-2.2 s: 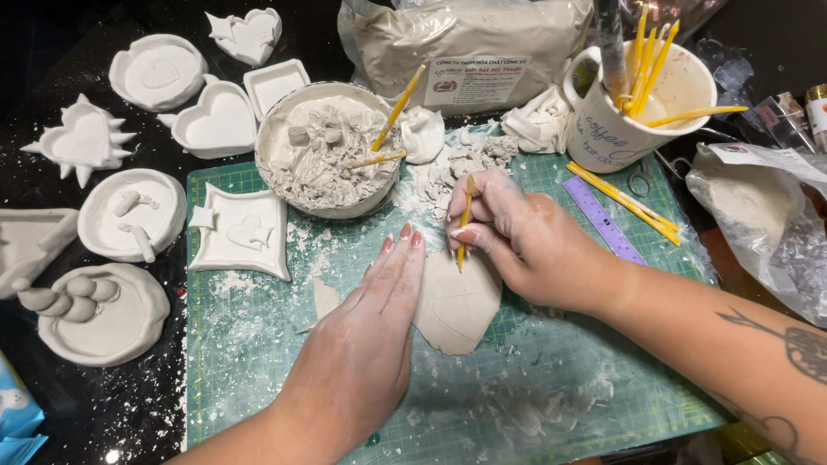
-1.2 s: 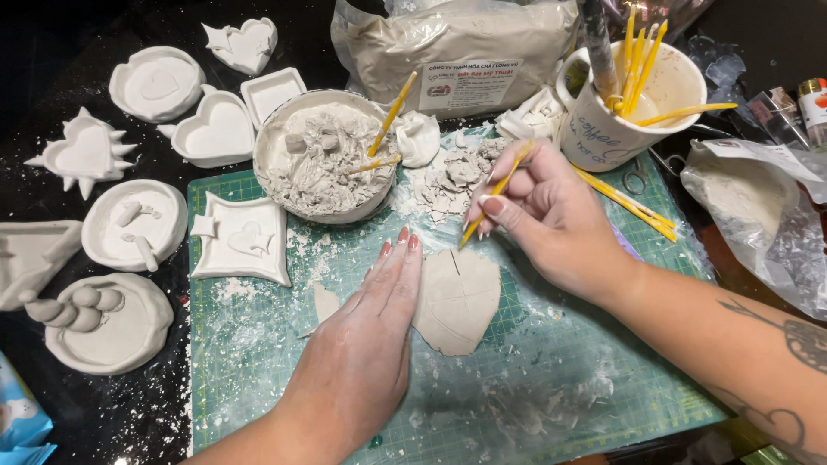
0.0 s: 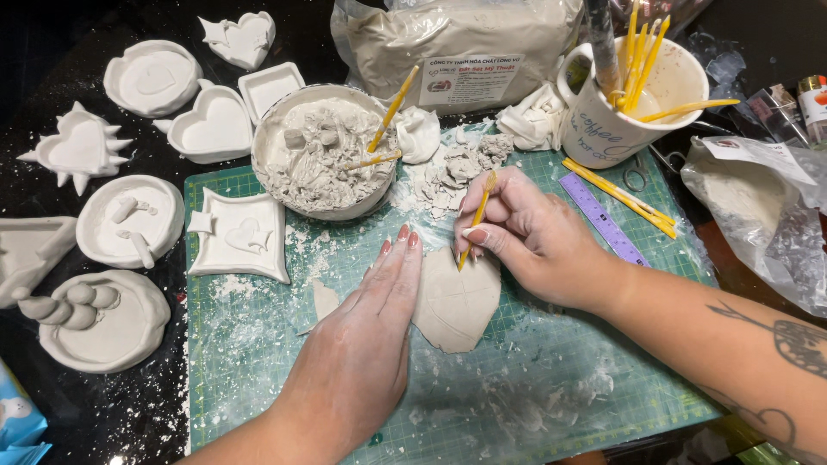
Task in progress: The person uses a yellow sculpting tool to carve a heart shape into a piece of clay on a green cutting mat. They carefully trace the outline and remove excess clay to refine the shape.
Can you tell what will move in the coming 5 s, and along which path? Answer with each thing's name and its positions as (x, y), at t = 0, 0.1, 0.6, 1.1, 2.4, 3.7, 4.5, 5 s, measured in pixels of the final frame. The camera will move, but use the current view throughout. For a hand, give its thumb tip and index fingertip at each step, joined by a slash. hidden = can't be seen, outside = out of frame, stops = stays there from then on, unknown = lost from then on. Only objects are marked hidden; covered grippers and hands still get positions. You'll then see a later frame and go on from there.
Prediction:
yellow sculpting tool: (478, 218) (476, 218) (475, 216) (485, 215) (483, 219) (510, 216) (520, 225) (525, 229)
right hand: (472, 226)/(470, 216) (470, 225)/(469, 216) (467, 222)/(468, 211) (480, 221)/(484, 210) (474, 224)/(477, 207) (500, 223)/(513, 206) (507, 230)/(522, 215) (511, 236)/(524, 222)

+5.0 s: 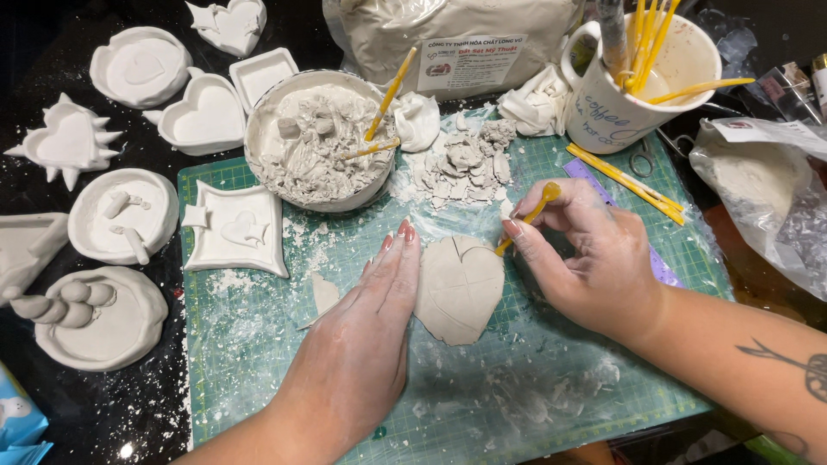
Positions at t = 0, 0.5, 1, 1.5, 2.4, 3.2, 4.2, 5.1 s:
yellow sculpting tool: (529, 218) (563, 194) (549, 198) (559, 189) (553, 203) (531, 209) (534, 195) (529, 196)
left hand: (373, 322)/(413, 240) (369, 325)/(414, 242) (372, 323)/(414, 243) (372, 321)/(415, 242) (371, 324)/(415, 240) (385, 318)/(424, 234) (445, 251)/(480, 207) (467, 276)/(484, 235)
right hand: (514, 225)/(528, 211) (543, 198)/(565, 183) (526, 206)/(556, 194) (534, 192)/(568, 178) (538, 207)/(558, 194) (512, 210)/(538, 202) (519, 194)/(547, 180) (505, 200)/(533, 190)

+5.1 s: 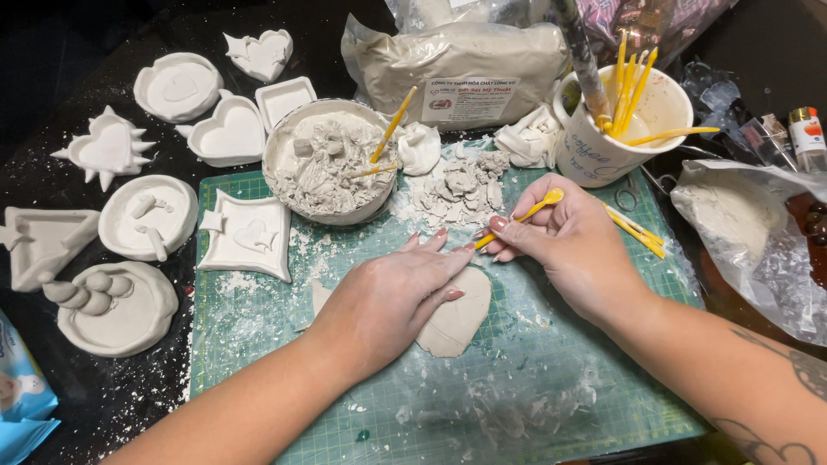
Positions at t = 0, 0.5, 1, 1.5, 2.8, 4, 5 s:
yellow sculpting tool: (517, 221) (506, 232) (535, 212) (519, 222) (542, 211) (526, 254) (467, 225)
left hand: (455, 291)/(473, 255) (459, 292)/(478, 242) (403, 313)/(403, 301) (348, 337)/(365, 307) (489, 285)/(482, 277) (396, 300)/(375, 298) (374, 311)/(411, 264)
right hand: (495, 224)/(521, 216) (494, 233)/(516, 222) (520, 214)/(541, 188) (505, 227)/(530, 207) (531, 204)/(557, 188) (517, 253)/(546, 261) (463, 231)/(483, 202)

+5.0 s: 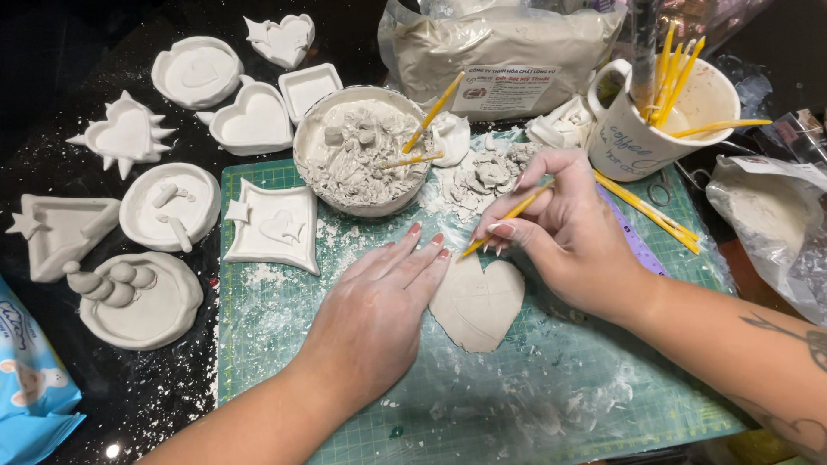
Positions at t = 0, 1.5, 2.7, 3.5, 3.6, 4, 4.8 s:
yellow sculpting tool: (508, 217) (490, 230) (484, 240) (484, 246) (484, 245) (488, 243) (495, 244)
right hand: (503, 223)/(527, 193) (488, 231)/(500, 211) (485, 238)/(494, 225) (486, 242)/(493, 231) (488, 243)/(493, 232) (491, 244)/(495, 231) (491, 248)/(501, 231)

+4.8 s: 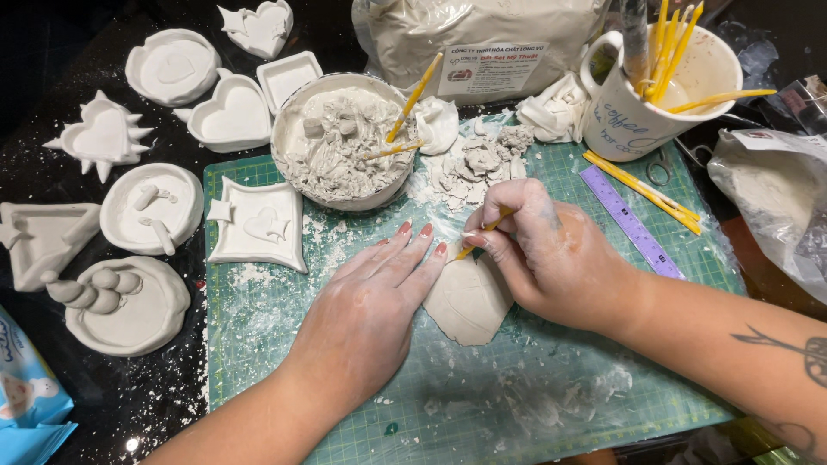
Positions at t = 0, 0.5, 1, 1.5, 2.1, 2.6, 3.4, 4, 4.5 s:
yellow sculpting tool: (485, 232) (489, 234) (495, 235) (501, 235) (526, 199) (507, 217) (517, 205) (511, 211) (507, 204)
left hand: (399, 297)/(443, 251) (400, 296)/(442, 252) (400, 298)/(442, 253) (400, 297)/(442, 254) (399, 298)/(443, 253) (400, 301)/(443, 253) (410, 294)/(452, 241) (407, 291)/(452, 242) (457, 272)/(458, 225)
right hand: (482, 237)/(491, 219) (485, 241)/(494, 224) (488, 242)/(500, 224) (491, 242)/(504, 224) (513, 207)/(544, 176) (490, 223)/(512, 193) (502, 198)/(533, 177) (493, 213)/(527, 191) (491, 205)/(525, 181)

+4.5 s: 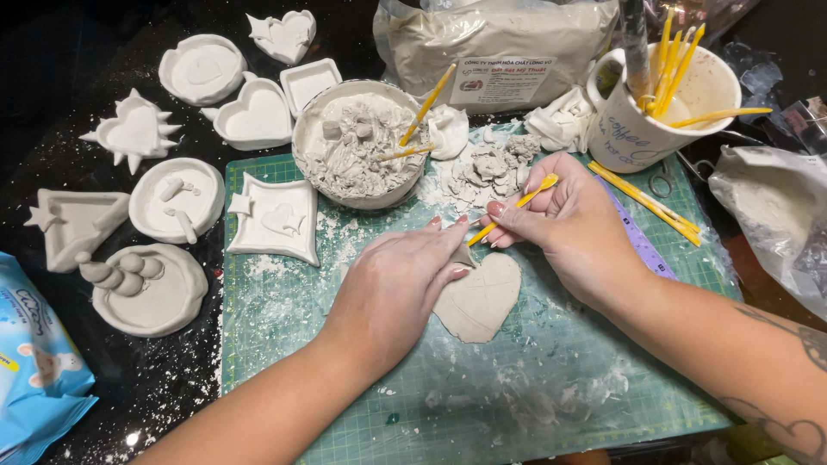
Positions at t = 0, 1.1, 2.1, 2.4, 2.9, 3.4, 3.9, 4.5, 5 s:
yellow sculpting tool: (512, 209) (507, 223) (536, 209) (529, 204) (516, 214) (510, 219) (527, 202) (519, 220) (512, 225)
small clay offcut: (463, 256) (371, 283) hidden hidden hidden hidden hidden hidden hidden
left hand: (462, 271)/(464, 227) (368, 336)/(364, 298) (422, 274)/(415, 274) stops
right hand: (496, 210)/(529, 188) (495, 229)/(507, 194) (522, 212)/(554, 172) (526, 204)/(542, 183) (512, 213)/(522, 198) (504, 217)/(520, 209) (525, 197)/(543, 186) (517, 218)/(534, 206) (512, 214)/(527, 208)

